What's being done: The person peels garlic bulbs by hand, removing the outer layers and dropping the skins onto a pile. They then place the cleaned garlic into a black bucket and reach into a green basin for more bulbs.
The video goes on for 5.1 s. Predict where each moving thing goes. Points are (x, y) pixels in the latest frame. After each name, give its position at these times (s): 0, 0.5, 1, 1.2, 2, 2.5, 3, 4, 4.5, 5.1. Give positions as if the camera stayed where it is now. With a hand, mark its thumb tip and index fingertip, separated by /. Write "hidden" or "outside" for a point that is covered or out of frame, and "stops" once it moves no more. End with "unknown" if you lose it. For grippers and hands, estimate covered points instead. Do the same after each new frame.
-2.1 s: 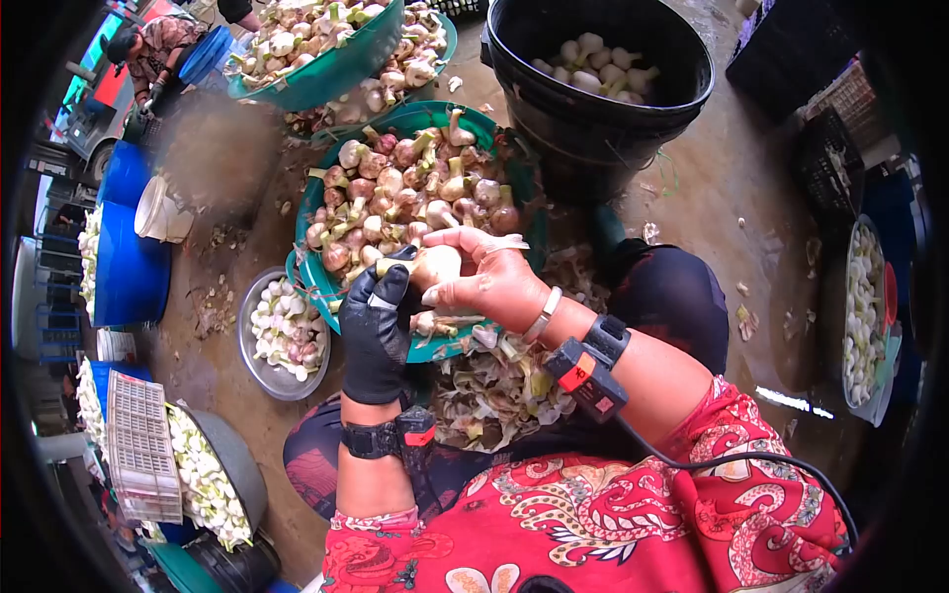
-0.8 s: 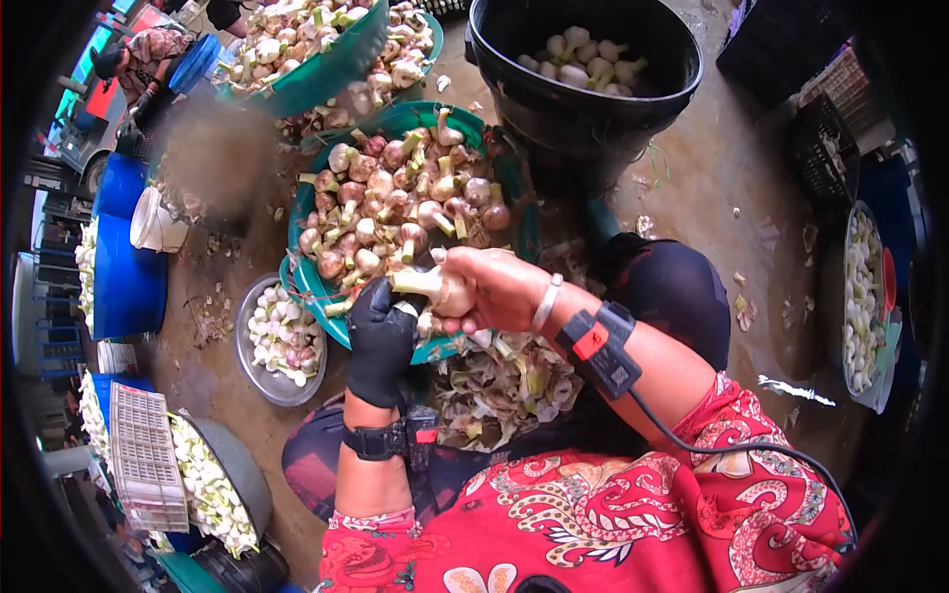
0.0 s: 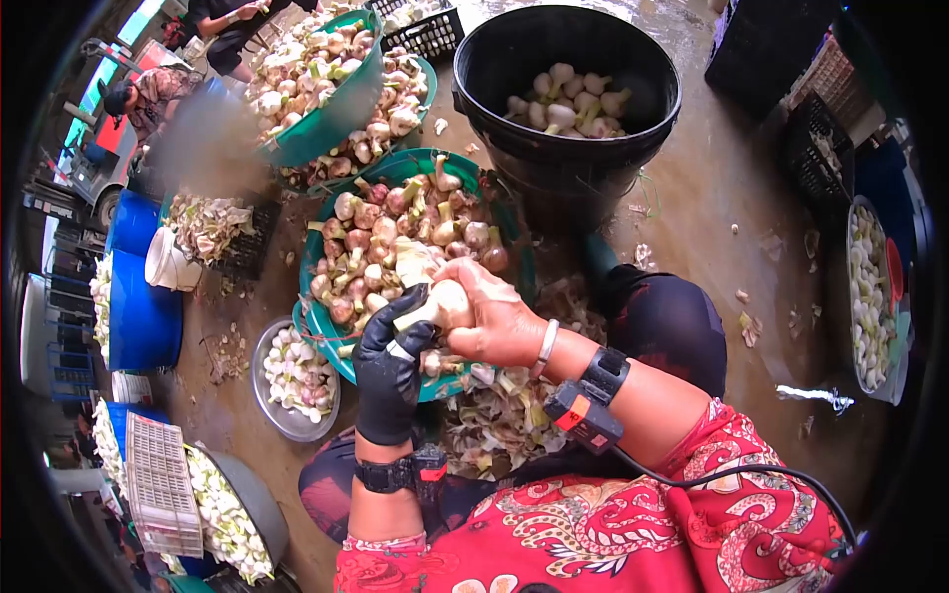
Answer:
garlic bulb with stem: (448, 304) (402, 301) (601, 92) hidden hidden hidden hidden hidden hidden hidden
garlic bulb with stem: hidden (480, 300) (480, 300) (474, 303) (437, 315) (433, 306) (439, 354) (426, 136) hidden hidden
garlic bulb with stem: (433, 362) (433, 362) (433, 362) (433, 362) (433, 362) (433, 362) (433, 362) (433, 362) (437, 344) (443, 314)
small peeling knife: hidden (357, 342) (374, 331) (380, 327) (408, 308) (401, 295) (381, 275) (334, 226) hidden hidden
left hand: (424, 327)/(416, 293) (368, 316)/(383, 296) (453, 287)/(450, 275) (496, 299)/(497, 281) (404, 315)/(419, 305) (400, 321)/(412, 306) (419, 330)/(414, 301) (322, 210)/(365, 182) (455, 362)/(459, 348) (419, 335)/(429, 332)
right hand: (445, 328)/(441, 278) (474, 378)/(468, 375) (510, 369)/(505, 368) (504, 373)/(502, 370) (436, 345)/(424, 302) (426, 320)/(418, 289) (434, 326)/(421, 342) (516, 387)/(514, 386) (523, 347)/(519, 344) (440, 340)/(434, 302)

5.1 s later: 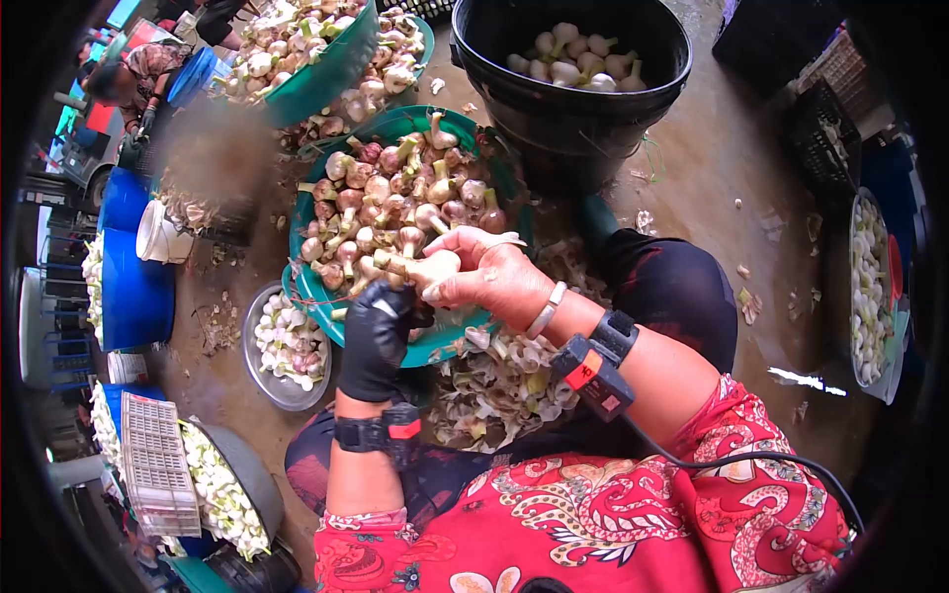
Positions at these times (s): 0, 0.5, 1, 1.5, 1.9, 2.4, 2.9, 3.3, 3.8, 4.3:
garlic bulb with stem: (436, 273) (438, 267) (432, 264) (440, 269) (452, 276) (454, 281) (399, 119) hidden hidden hidden
large garlic bulb with stem: hidden hidden hidden hidden hidden hidden (427, 320) (422, 321) (435, 273) (424, 270)
small peeling knife: hidden (409, 252) hidden hidden hidden hidden (333, 174) hidden hidden hidden
left hand: (410, 294)/(421, 291) (406, 270)/(418, 271) (403, 279)/(412, 268) (416, 285)/(418, 269) (416, 280)/(419, 268) (411, 274)/(415, 249) (338, 157)/(365, 134) (424, 321)/(421, 299) (421, 302)/(417, 263) (387, 276)/(393, 261)
right hand: (432, 299)/(426, 258) (434, 289)/(428, 245) (440, 218)/(424, 252) (437, 224)/(428, 259) (447, 264)/(443, 281) (440, 235)/(434, 222) (491, 317)/(485, 320) (490, 284)/(485, 268) (443, 302)/(424, 238) (422, 303)/(419, 246)

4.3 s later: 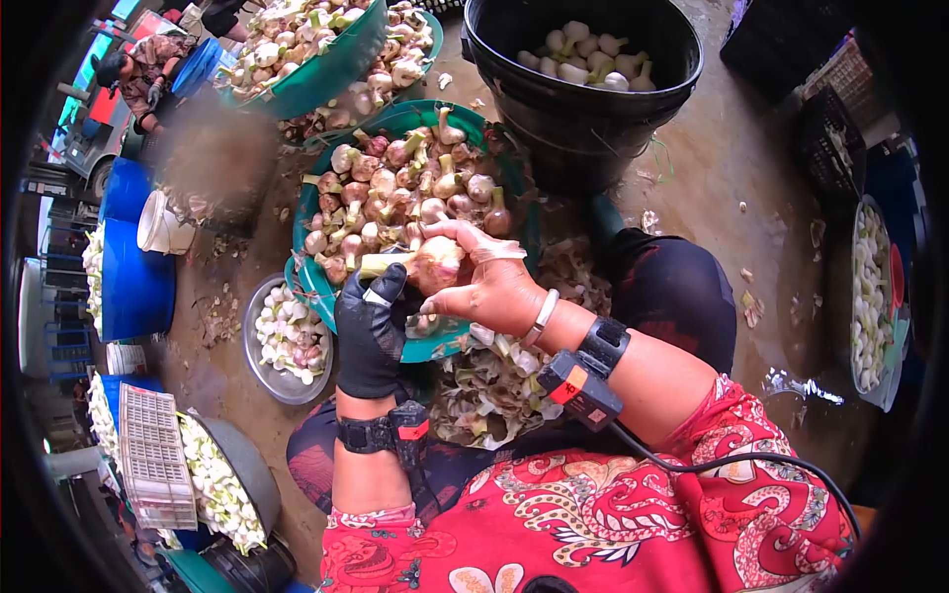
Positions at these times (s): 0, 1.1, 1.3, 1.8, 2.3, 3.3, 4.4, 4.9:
large garlic bulb with stem: (434, 264) (433, 257) (435, 262) (438, 257) (436, 285) (444, 273) (436, 275) (453, 291)
left hand: (396, 269)/(403, 254) (392, 266)/(403, 251) (399, 275)/(408, 264) (393, 276)/(402, 259) (398, 290)/(400, 269) (390, 288)/(388, 259) (397, 288)/(393, 262) (423, 292)/(422, 263)
right hand: (432, 298)/(430, 240) (424, 294)/(422, 227) (430, 298)/(423, 241) (429, 292)/(422, 231) (442, 259)/(423, 272) (469, 238)/(408, 276) (470, 278)/(460, 256) (483, 289)/(481, 277)

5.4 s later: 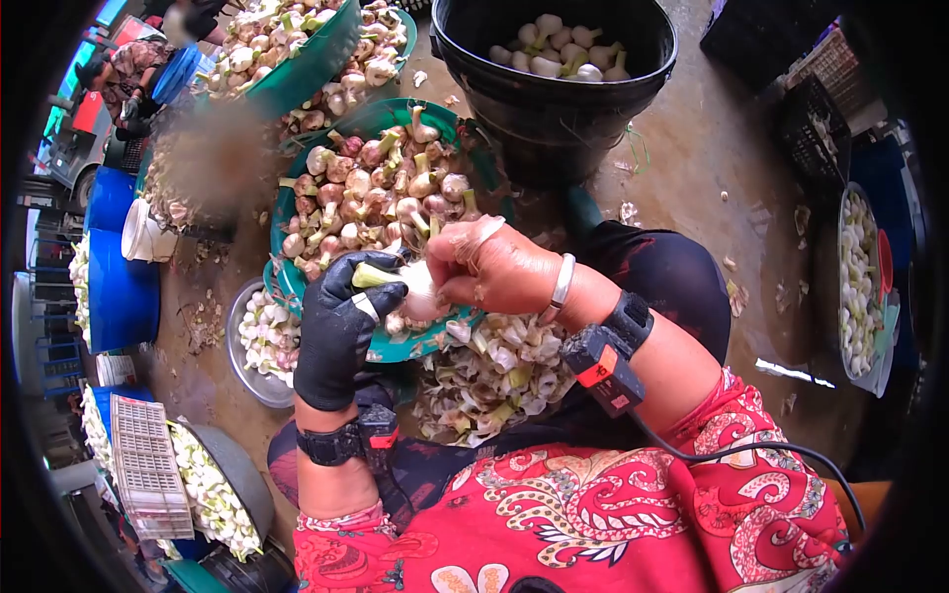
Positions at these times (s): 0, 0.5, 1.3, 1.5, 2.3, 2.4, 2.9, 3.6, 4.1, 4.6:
large garlic bulb with stem: (421, 289) (370, 248) hidden hidden hidden hidden hidden hidden hidden hidden
purplish garlic bulb with stem: hidden hidden (433, 276) (414, 219) (399, 292) (397, 261) (372, 309) (382, 274) (316, 265) (389, 36)
left hand: (394, 291)/(392, 263) (330, 255)/(339, 243) (424, 277)/(419, 283) (390, 250)/(391, 250) (333, 362)/(346, 324) (370, 315)/(368, 288) (352, 353)/(353, 316) (308, 344)/(301, 276) (286, 290)/(294, 276) (281, 167)/(296, 133)
right hand: (449, 289)/(446, 277) (510, 306)/(510, 297) (469, 184)/(461, 181) (441, 264)/(441, 181) (373, 357)/(381, 235) (366, 354)/(371, 246) (296, 410)/(310, 379) (370, 334)/(378, 243) (381, 198)/(360, 183) (466, 361)/(451, 353)

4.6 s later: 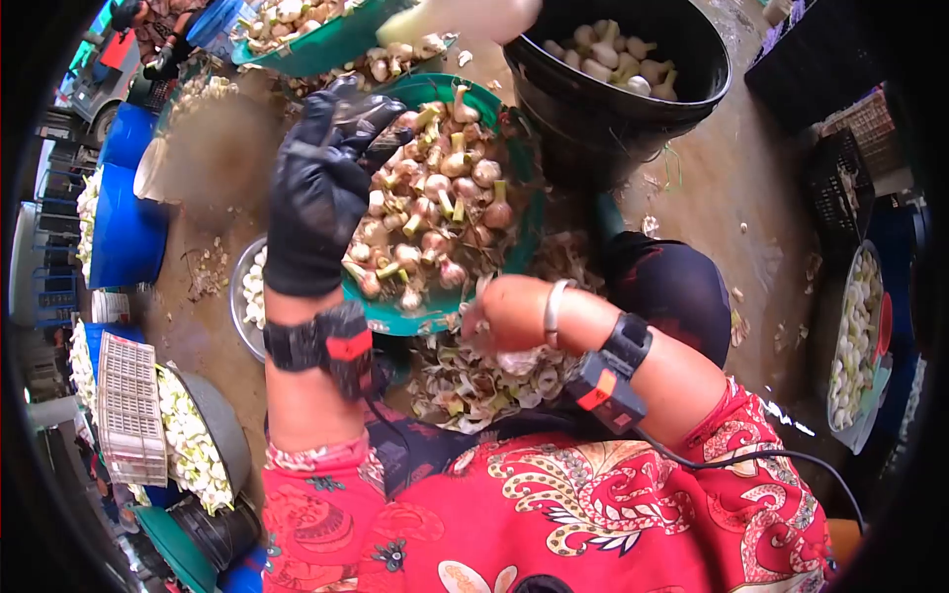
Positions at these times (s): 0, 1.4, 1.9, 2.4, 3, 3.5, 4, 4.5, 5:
garlic bulb with stem: hidden (358, 277) (375, 280) (374, 264) (379, 274) (362, 231) (396, 230) hidden hidden
small peeling knife: hidden hidden hidden hidden hidden (326, 282) (361, 275) hidden hidden
left hand: (345, 121)/(362, 89) (328, 276)/(334, 272) (348, 290)/(345, 285) (354, 295)/(356, 252) (341, 283)/(351, 269) (324, 259)/(347, 233) (362, 262)/(376, 247) (434, 203)/(439, 193) (435, 259)/(437, 256)
right hand: (486, 346)/(470, 336) (372, 281)/(354, 246) (376, 246)/(367, 245) (384, 251)/(370, 241) (391, 257)/(370, 251) (488, 257)/(460, 236) (540, 156)/(544, 150) (499, 266)/(504, 253) (495, 213)/(499, 199)

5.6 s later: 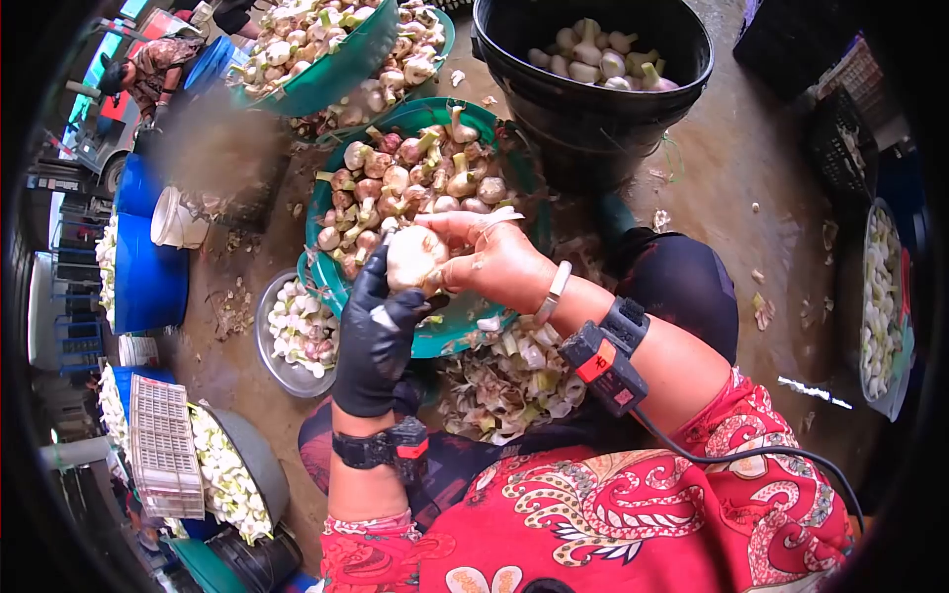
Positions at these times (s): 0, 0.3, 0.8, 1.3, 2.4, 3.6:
large short-stemmed garlic bulb: (415, 258) (415, 269) (409, 269) (431, 283) (430, 296) (442, 302)
small peeling knife: (389, 237) (406, 238) (386, 229) (416, 237) (413, 244) (429, 246)
left hand: (402, 285)/(401, 239) (432, 296)/(406, 239) (428, 288)/(392, 231) (448, 313)/(415, 243) (431, 333)/(422, 253) (475, 329)/(424, 249)
right hand: (430, 273)/(416, 228) (426, 262)/(415, 237) (438, 256)/(437, 247) (469, 228)/(466, 237) (515, 267)/(496, 254) (455, 267)/(458, 256)

